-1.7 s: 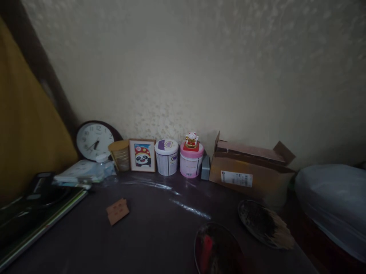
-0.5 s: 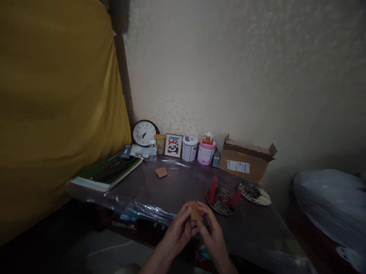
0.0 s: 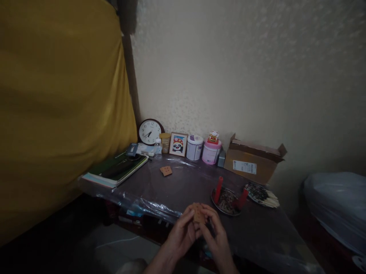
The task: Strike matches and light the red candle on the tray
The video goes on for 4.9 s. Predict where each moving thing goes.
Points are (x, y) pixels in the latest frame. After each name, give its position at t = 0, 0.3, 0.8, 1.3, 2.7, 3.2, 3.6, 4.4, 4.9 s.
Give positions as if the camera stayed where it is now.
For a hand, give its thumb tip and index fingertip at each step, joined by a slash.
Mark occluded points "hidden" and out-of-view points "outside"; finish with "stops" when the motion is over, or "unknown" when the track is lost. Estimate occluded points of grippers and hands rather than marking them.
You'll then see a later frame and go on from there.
small brown matchbox: (198, 215) (200, 214) (200, 213) (201, 221) (202, 228) (200, 230) (200, 234) stops
left hand: (195, 210)/(198, 208) (196, 211)/(200, 205) (196, 210)/(200, 202) (196, 213)/(204, 211) (198, 219)/(208, 214) (200, 223)/(205, 216) (201, 225)/(206, 220) stops
right hand: (201, 221)/(200, 213) (202, 221)/(202, 209) (202, 217)/(202, 205) (212, 211)/(209, 212) (211, 216)/(211, 219) (209, 220)/(209, 222) (209, 226)/(209, 226) (208, 226)/(206, 233) (207, 227)/(206, 232)

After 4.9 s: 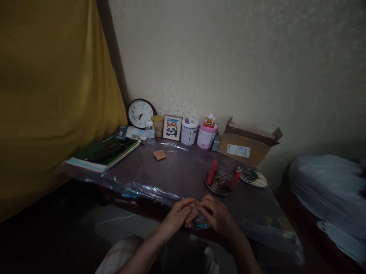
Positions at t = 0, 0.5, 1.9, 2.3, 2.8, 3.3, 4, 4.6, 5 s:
small brown matchbox: (192, 213) (192, 214) (194, 214) (194, 216) (196, 218) (192, 207) (187, 202) (188, 202) (193, 199)
wooden matchstick: hidden hidden (200, 204) (200, 205) (200, 204) (210, 191) hidden hidden (202, 193)
left hand: (194, 204)/(197, 201) (195, 205)/(198, 202) (193, 207)/(196, 197) (195, 213)/(197, 197) (196, 216)/(201, 200) (192, 205)/(193, 190) (187, 198)/(187, 185) (188, 197)/(188, 192) (190, 198)/(191, 190)
right hand: (200, 207)/(198, 211) (200, 208)/(200, 213) (204, 204)/(203, 206) (204, 204)/(203, 206) (203, 202)/(203, 201) (215, 192)/(213, 192) (190, 213)/(194, 191) (192, 210)/(194, 195) (198, 205)/(200, 193)

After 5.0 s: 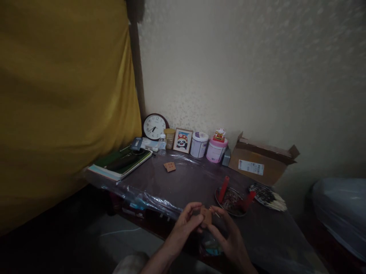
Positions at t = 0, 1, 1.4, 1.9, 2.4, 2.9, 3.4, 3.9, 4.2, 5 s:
small brown matchbox: (205, 217) (206, 218) (205, 216) (206, 217) (206, 215) (205, 212) (205, 209) (205, 208) (206, 209) (209, 216)
wooden matchstick: (213, 212) (220, 213) (223, 212) (223, 213) (217, 213) (214, 212) (210, 208) (213, 207) (225, 206) (222, 213)
left hand: (201, 216)/(202, 207) (205, 222)/(205, 211) (204, 220)/(204, 210) (205, 222)/(204, 212) (204, 219)/(204, 211) (203, 217)/(203, 211) (201, 213)/(202, 209) (200, 211)/(203, 208) (202, 212)/(204, 210) (205, 220)/(207, 216)
right hand: (210, 224)/(211, 211) (220, 220)/(219, 210) (227, 214)/(224, 210) (227, 214)/(225, 212) (223, 215)/(220, 215) (218, 218)/(214, 215) (215, 215)/(210, 210) (218, 216)/(213, 211) (230, 218)/(224, 211) (229, 219)/(225, 217)

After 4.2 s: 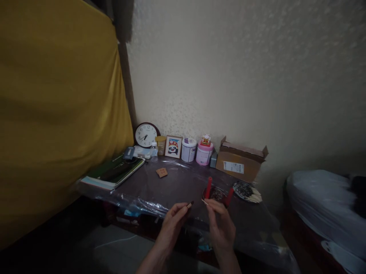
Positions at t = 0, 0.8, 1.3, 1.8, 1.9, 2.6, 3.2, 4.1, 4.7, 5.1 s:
small brown matchbox: (190, 205) (192, 210) (193, 209) (187, 216) (182, 219) (176, 226) (173, 228) (174, 226) (190, 191) (189, 191)
wooden matchstick: (204, 201) (203, 206) (202, 208) (213, 202) (213, 202) (215, 200) (214, 195) (220, 181) (220, 176) (218, 179)
left hand: (187, 208)/(189, 206) (188, 213)/(191, 210) (189, 213)/(191, 210) (182, 219)/(184, 215) (177, 223)/(179, 217) (170, 230)/(173, 222) (168, 231)/(172, 223) (168, 229)/(172, 221) (185, 195)/(189, 189) (186, 193)/(189, 189)
right hand: (208, 210)/(204, 205) (208, 211)/(205, 210) (206, 213)/(202, 211) (220, 204)/(218, 203) (220, 203)/(218, 203) (221, 201)/(219, 202) (221, 197)/(218, 197) (226, 184)/(226, 185) (225, 179)/(225, 180) (222, 183)/(223, 184)

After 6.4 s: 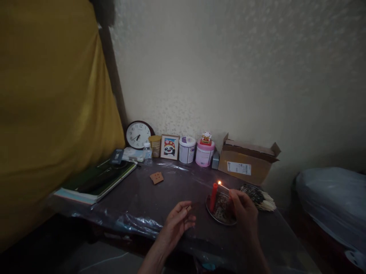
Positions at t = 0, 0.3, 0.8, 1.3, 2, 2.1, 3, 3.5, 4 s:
small brown matchbox: (190, 207) (190, 207) (190, 207) (191, 207) (191, 207) (191, 207) (191, 207) (190, 207) (183, 205)
wooden matchstick: (224, 187) (224, 187) (222, 186) (221, 187) (221, 187) (221, 187) (221, 187) (220, 187) (231, 195)
left hand: (186, 210)/(190, 204) (186, 209)/(190, 203) (186, 210)/(190, 204) (186, 210)/(190, 204) (186, 210)/(190, 204) (185, 210)/(190, 204) (185, 210)/(189, 204) (185, 211)/(189, 204) (177, 206)/(182, 201)
right hand: (231, 192)/(229, 194) (230, 191)/(229, 194) (229, 191)/(227, 193) (228, 190)/(226, 193) (227, 190)/(226, 193) (227, 190)/(226, 193) (226, 190)/(225, 193) (228, 191)/(226, 193) (230, 195)/(229, 205)

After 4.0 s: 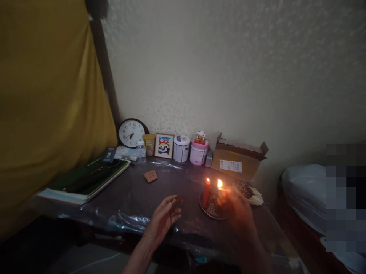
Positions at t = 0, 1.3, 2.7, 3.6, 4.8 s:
small brown matchbox: (177, 201) (168, 197) (173, 201) (185, 228) (187, 234)
wooden matchstick: (223, 190) (240, 227) (262, 201) hidden hidden
left hand: (171, 203)/(176, 197) (163, 203)/(165, 197) (169, 205)/(171, 198) (184, 236)/(186, 219) (189, 244)/(189, 226)
right hand: (222, 190)/(221, 199) (247, 227)/(247, 229) (267, 202)/(264, 202) (189, 235)/(187, 231) (191, 242)/(189, 229)

